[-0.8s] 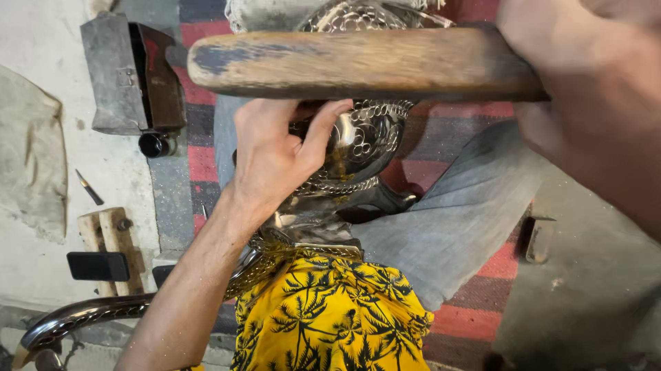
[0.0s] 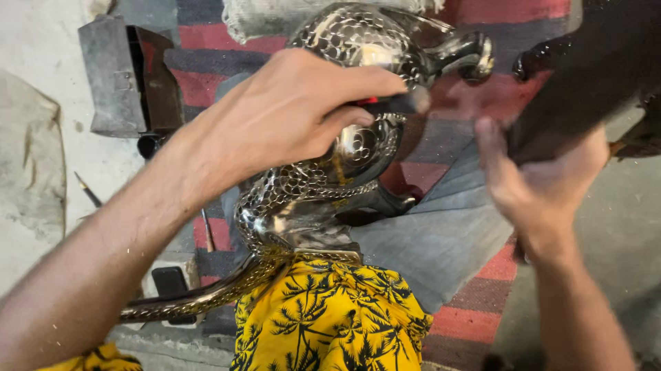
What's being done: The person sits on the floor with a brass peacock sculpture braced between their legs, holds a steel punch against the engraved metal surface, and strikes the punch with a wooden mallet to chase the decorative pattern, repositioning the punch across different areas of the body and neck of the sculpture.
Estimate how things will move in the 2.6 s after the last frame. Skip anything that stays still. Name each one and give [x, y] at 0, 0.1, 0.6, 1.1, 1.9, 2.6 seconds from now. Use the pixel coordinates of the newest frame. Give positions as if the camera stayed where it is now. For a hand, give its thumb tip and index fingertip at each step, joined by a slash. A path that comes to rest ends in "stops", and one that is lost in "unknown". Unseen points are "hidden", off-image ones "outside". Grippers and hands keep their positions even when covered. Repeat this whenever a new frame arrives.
wooden mallet stick: [584, 88] [454, 93] [529, 159] [563, 144] [430, 53] [310, 36]
steel punch with red band: [393, 103] [394, 108] [404, 131] [378, 69] [363, 84] [320, 89]
left hand: [368, 126]/[397, 88] [369, 125]/[407, 92] [366, 135]/[408, 124] [356, 103]/[376, 47] [347, 106]/[360, 64] [333, 107]/[318, 85]
right hand: [482, 127]/[512, 119] [470, 135]/[494, 139] [439, 178]/[454, 179] [465, 170]/[484, 168] [497, 93]/[528, 88] [474, 72]/[463, 21]

